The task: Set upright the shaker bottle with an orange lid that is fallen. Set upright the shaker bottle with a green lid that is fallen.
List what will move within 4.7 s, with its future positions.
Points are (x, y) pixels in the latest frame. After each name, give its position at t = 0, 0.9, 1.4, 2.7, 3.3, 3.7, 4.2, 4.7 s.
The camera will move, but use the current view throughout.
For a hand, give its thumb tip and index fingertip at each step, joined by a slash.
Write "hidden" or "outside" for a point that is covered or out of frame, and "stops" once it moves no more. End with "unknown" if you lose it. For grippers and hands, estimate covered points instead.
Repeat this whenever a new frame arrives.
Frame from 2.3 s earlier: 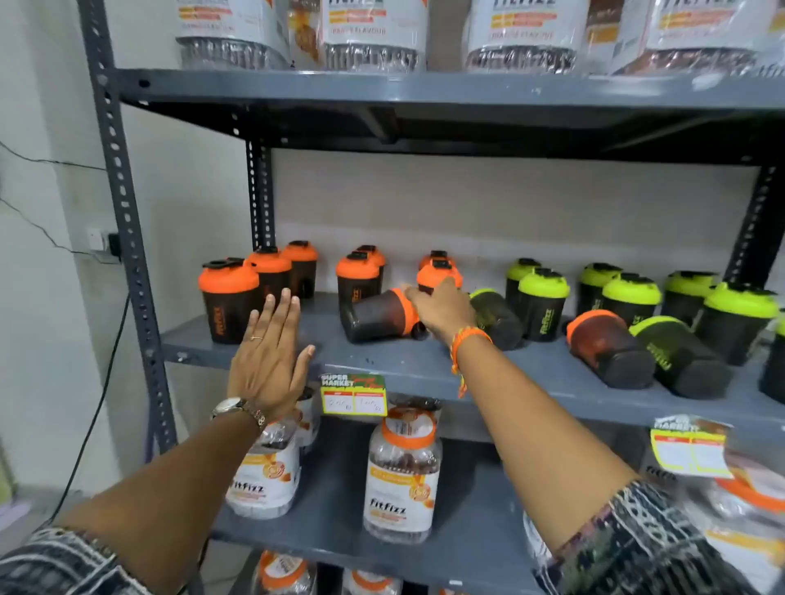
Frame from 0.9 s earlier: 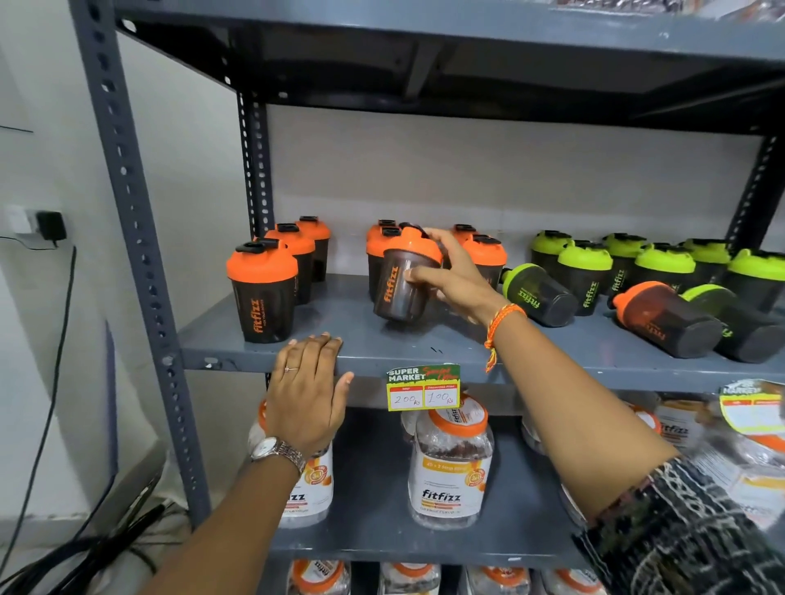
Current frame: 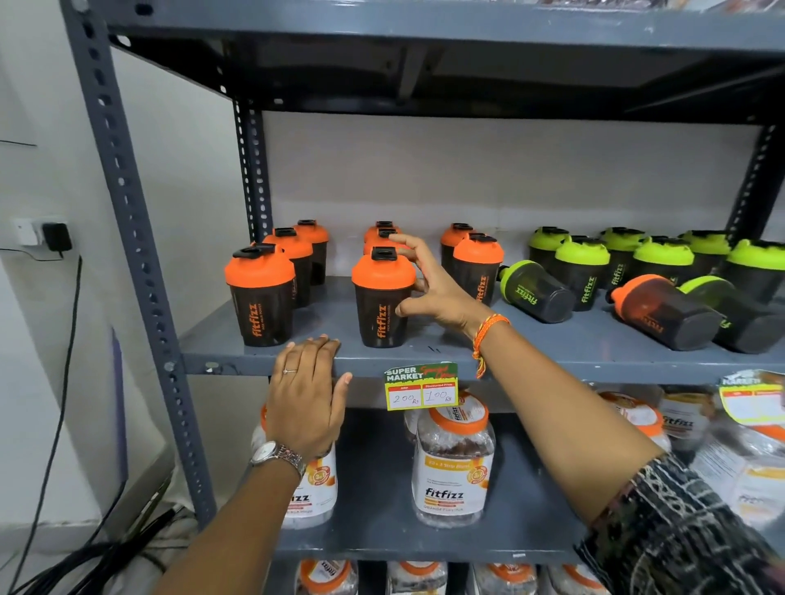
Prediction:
black shaker bottle with orange lid: (665, 312) (666, 312) (647, 312) (514, 289) (494, 296) stops
black shaker bottle with green lid: (731, 315) (731, 315) (731, 315) (731, 315) (731, 315) (736, 315) (743, 314) (756, 308)
left hand: (344, 373)/(332, 347) (521, 364)/(507, 331) (525, 376)/(508, 349) (508, 383)/(507, 354) (506, 383)/(509, 352) (554, 377)/(532, 357) (609, 391)/(582, 355) (604, 388)/(578, 354)
right hand: (397, 313)/(391, 246) (657, 285)/(675, 289) (632, 297)/(671, 278) (525, 304)/(518, 279) (518, 322)/(500, 286) (662, 274)/(659, 252) (730, 298)/(747, 306) (766, 294)/(741, 310)

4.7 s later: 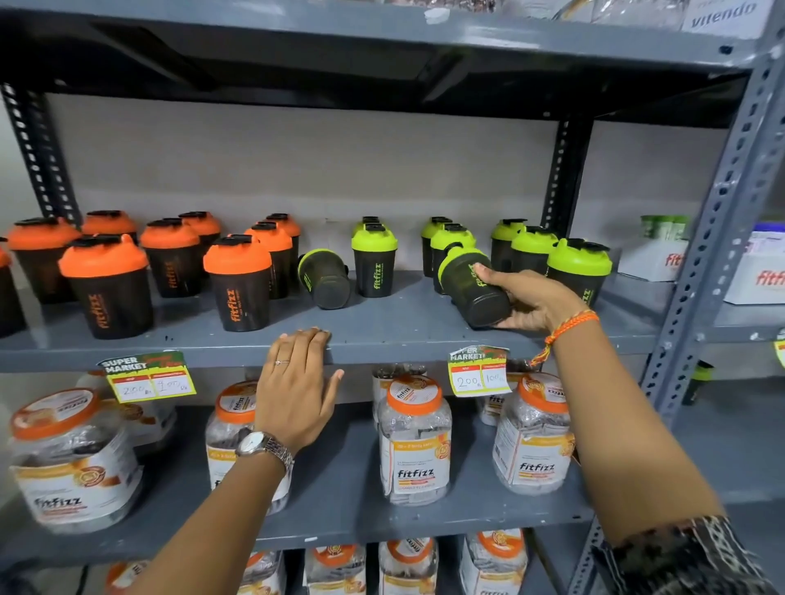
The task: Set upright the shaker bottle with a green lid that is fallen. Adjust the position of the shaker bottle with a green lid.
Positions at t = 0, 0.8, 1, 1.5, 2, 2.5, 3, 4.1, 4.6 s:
black shaker bottle with green lid: (324, 278) (324, 278) (324, 278) (324, 278) (324, 279) (334, 271) (368, 282) (378, 284) (380, 283)
left hand: (335, 369)/(320, 338) (337, 368)/(321, 338) (337, 369)/(320, 338) (329, 367)/(323, 335) (320, 363)/(322, 334) (326, 365)/(323, 335) (328, 371)/(323, 337) (364, 320)/(364, 283) (371, 317)/(371, 288)
right hand: (470, 273)/(475, 290) (485, 304)/(483, 275) (500, 317)/(484, 275) (483, 286)/(480, 263) (298, 262)/(336, 273) (321, 263)/(332, 273) (372, 303)/(371, 285) (497, 277)/(517, 269) (492, 271)/(482, 273)

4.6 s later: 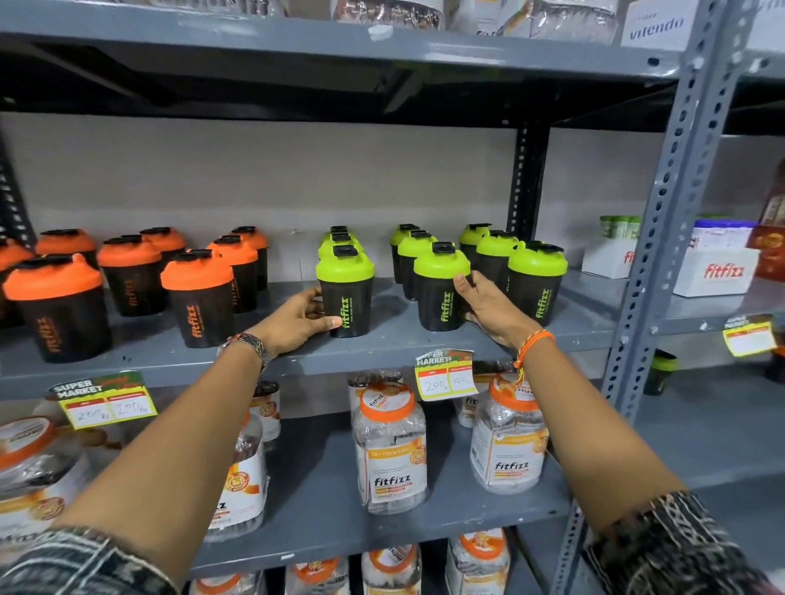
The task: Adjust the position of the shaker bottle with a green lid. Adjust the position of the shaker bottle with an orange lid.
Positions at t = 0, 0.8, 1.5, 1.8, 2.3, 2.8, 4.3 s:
left hand: (337, 326)/(337, 297) (337, 327)/(335, 296) (337, 327)/(337, 294) (336, 330)/(328, 293) (161, 318)/(147, 281) (12, 323)/outside (51, 329)/(50, 290)
right hand: (453, 275)/(445, 277) (448, 289)/(443, 283) (455, 285)/(446, 283) (457, 288)/(449, 281) (373, 286)/(388, 255) (200, 304)/(232, 276) (170, 311)/(207, 293)

